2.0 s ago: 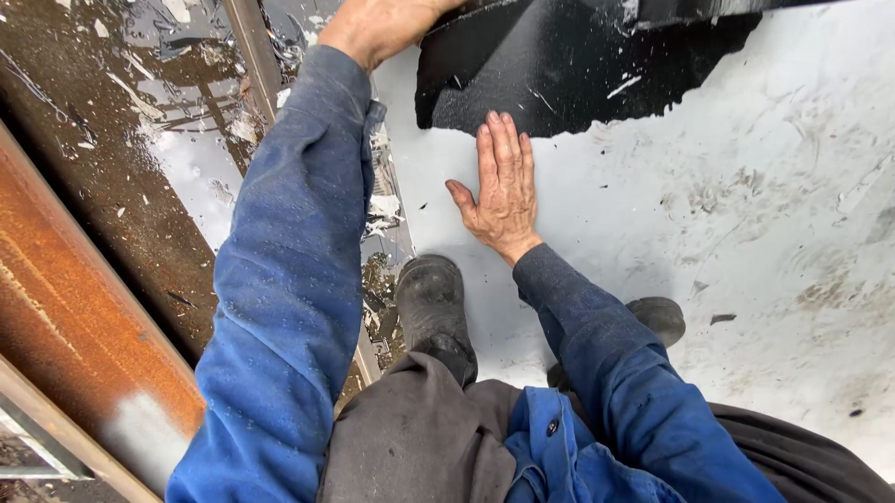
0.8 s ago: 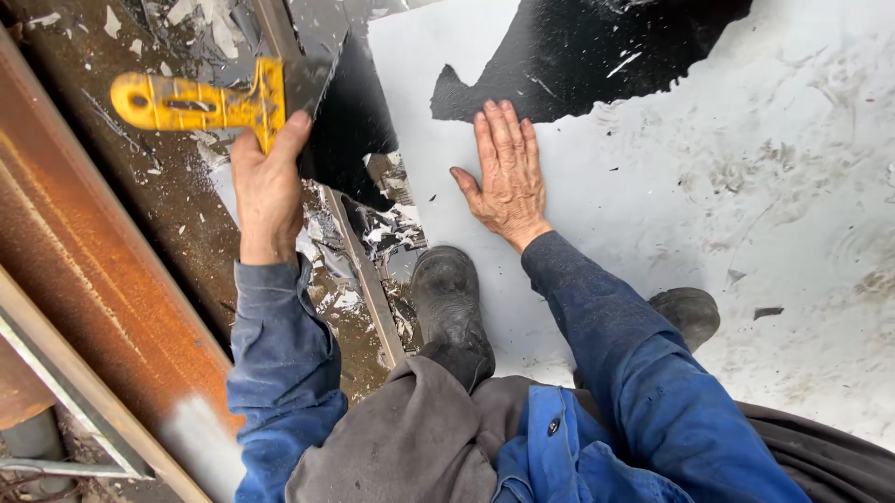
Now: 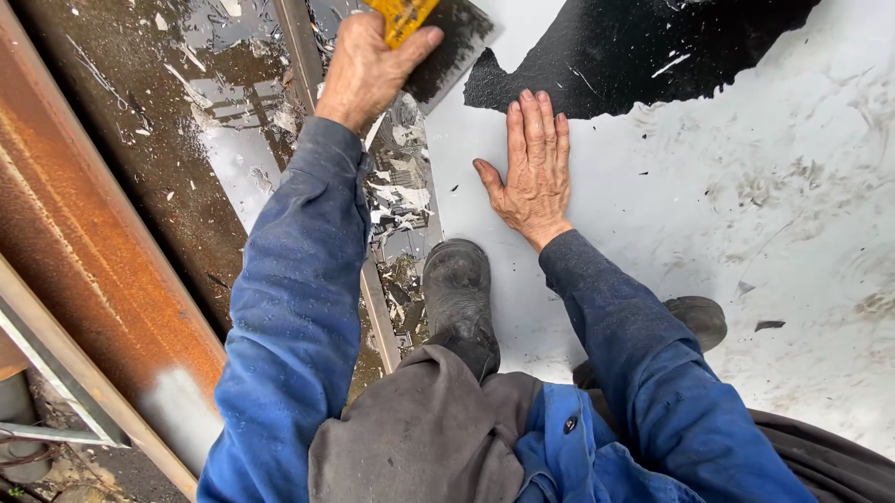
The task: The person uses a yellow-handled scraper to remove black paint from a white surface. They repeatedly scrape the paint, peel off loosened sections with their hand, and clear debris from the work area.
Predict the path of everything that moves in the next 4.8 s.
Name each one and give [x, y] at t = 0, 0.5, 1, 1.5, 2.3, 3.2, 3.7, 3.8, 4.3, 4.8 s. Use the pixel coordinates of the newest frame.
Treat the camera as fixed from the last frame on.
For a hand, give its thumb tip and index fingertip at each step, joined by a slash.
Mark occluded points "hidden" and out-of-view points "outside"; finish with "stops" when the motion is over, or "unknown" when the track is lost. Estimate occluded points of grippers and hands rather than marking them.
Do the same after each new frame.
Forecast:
yellow-handled scraper: [415, 20] [497, 74] [370, 137] [407, 159] [423, 148] [419, 180] [424, 183] [421, 169] [426, 168] [458, 187]
left hand: [430, 33]/[407, 43] [493, 87]/[462, 77] [397, 148]/[400, 158] [431, 156]/[434, 159] [441, 135]/[446, 139] [437, 167]/[440, 163] [447, 154]/[449, 139] [439, 147]/[446, 141] [444, 144]/[446, 131] [475, 175]/[477, 162]
right hand: [479, 162]/[517, 105] [472, 168]/[510, 110] [474, 165]/[514, 104] [465, 201]/[465, 130] [497, 154]/[481, 102] [490, 192]/[472, 136] [495, 183]/[477, 122] [492, 182]/[473, 122] [496, 171]/[478, 117] [515, 192]/[508, 139]

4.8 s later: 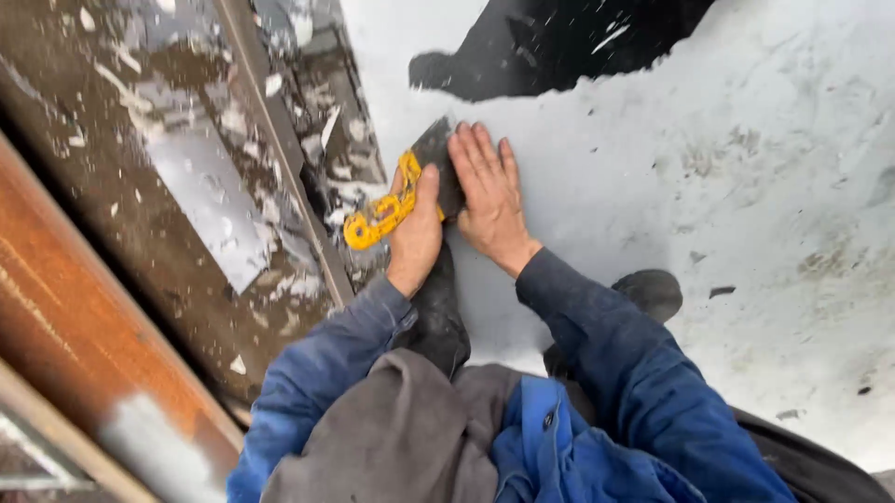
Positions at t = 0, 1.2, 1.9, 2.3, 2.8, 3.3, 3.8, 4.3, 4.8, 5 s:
yellow-handled scraper: [413, 189] [470, 176] [461, 195] [458, 173] [466, 185] [463, 170] [464, 188] [463, 175] [460, 175] [461, 194]
left hand: [428, 175]/[430, 163] [455, 152]/[461, 161] [442, 151]/[452, 164] [440, 150]/[450, 162] [447, 142]/[454, 159] [445, 146]/[452, 162] [446, 136]/[449, 154] [447, 137]/[452, 158] stops
right hand: [470, 189]/[456, 136] [487, 161]/[486, 120] [490, 171]/[476, 133] [493, 162]/[476, 125] [491, 154]/[478, 117] [488, 157]/[477, 120] [493, 157]/[478, 122] [496, 154]/[482, 118] [495, 165]/[478, 131] [492, 162]/[478, 127]

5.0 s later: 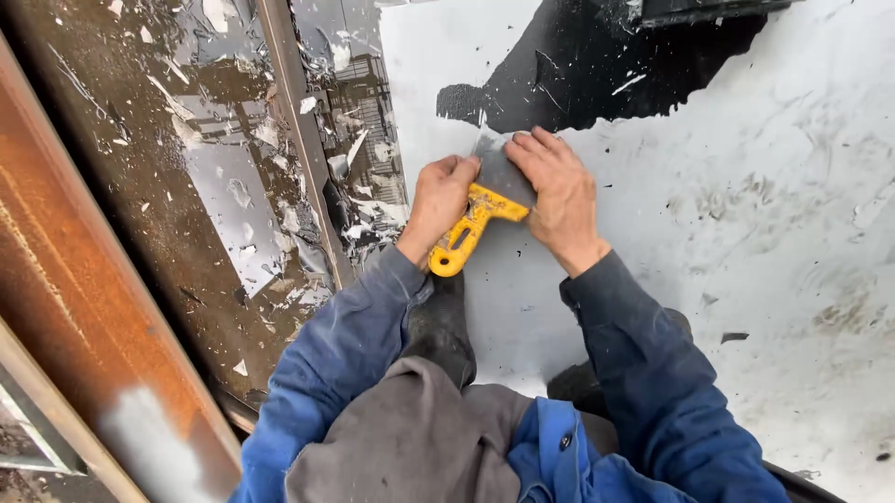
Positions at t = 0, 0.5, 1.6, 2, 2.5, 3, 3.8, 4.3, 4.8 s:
yellow-handled scraper: [488, 201] [489, 178] [488, 164] [482, 163] [466, 198] [457, 167] [437, 182] [422, 162] [428, 176]
left hand: [475, 149]/[478, 171] [472, 138]/[478, 159] [471, 126]/[475, 145] [469, 113]/[471, 131] [454, 151]/[456, 169] [444, 124]/[441, 141] [433, 110]/[425, 127] [422, 110]/[416, 124] [427, 105]/[419, 115]
right hand: [522, 171]/[511, 135] [521, 157]/[511, 121] [520, 151]/[510, 112] [523, 147]/[507, 112] [499, 192]/[488, 152] [484, 171]/[468, 135] [452, 160]/[452, 123] [436, 165]/[440, 128] [435, 161]/[441, 130]

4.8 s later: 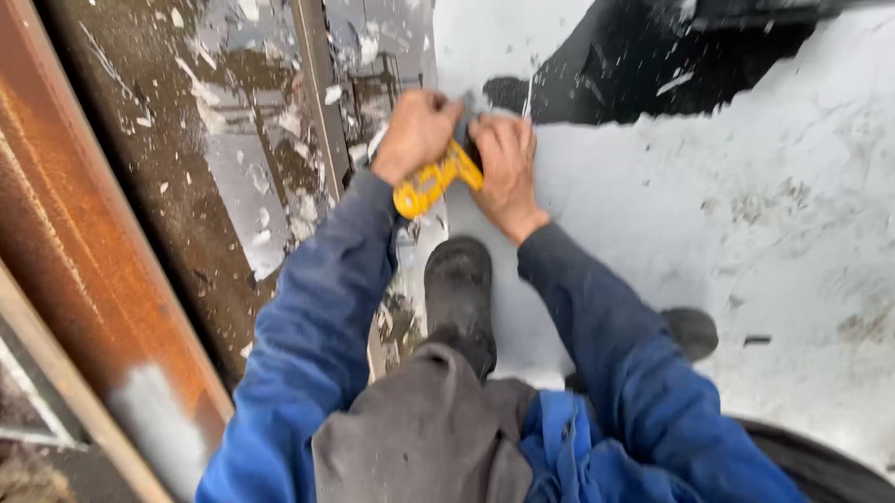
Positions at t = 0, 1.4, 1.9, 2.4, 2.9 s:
yellow-handled scraper: [454, 158] [460, 191] [458, 132] [421, 92] [438, 63]
left hand: [460, 85]/[450, 95] [465, 130]/[459, 141] [476, 153]/[452, 106] [437, 88]/[424, 66] [442, 55]/[434, 32]
right hand: [463, 142]/[473, 111] [494, 202]/[482, 152] [472, 159]/[484, 87] [462, 167]/[479, 111] [577, 39]/outside

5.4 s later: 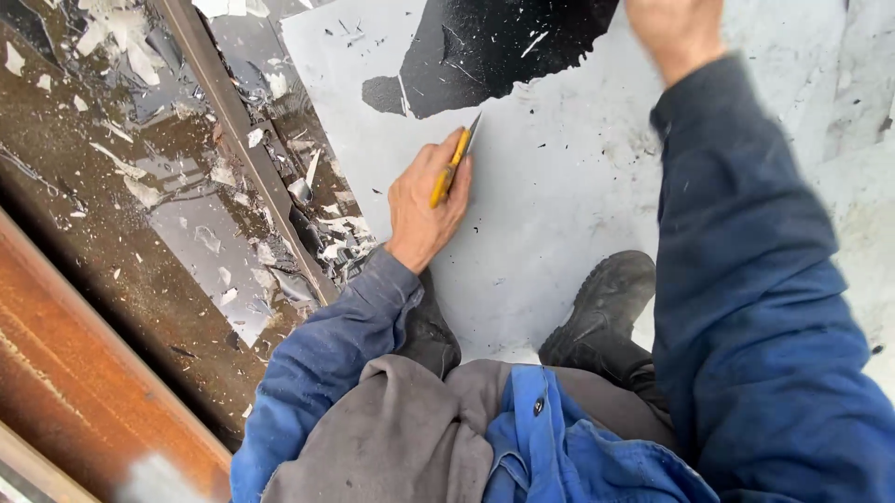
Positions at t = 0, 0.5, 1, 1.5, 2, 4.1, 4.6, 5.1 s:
yellow-handled scraper: [457, 154] [470, 217] [593, 128] [628, 82] [640, 61] [623, 128] [595, 140] [578, 134]
left hand: [467, 161]/[459, 130] [478, 232]/[496, 193] [464, 241]/[471, 200] [446, 225]/[431, 178] [443, 228]/[429, 183] outside unknown

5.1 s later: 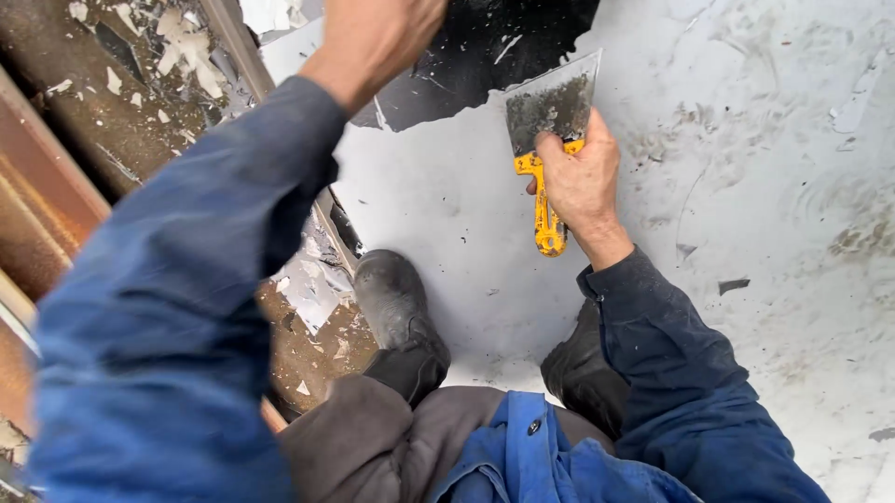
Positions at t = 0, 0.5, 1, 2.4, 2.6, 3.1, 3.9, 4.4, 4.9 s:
yellow-handled scraper: [550, 156] [521, 177] [524, 157] [522, 137] [508, 116] [477, 96] [505, 139] [537, 148] [550, 173]
narrow strip of black paint: hidden hidden hidden [451, 72] [439, 65] [396, 76] [449, 158] stops
right hand: [546, 135]/[545, 118] [516, 161]/[523, 148] [515, 132]/[526, 117] [513, 111]/[518, 93] [497, 91]/[502, 77] [473, 70]/[481, 55] [499, 121]/[504, 109] [530, 136]/[533, 120] [528, 148]/[531, 136]

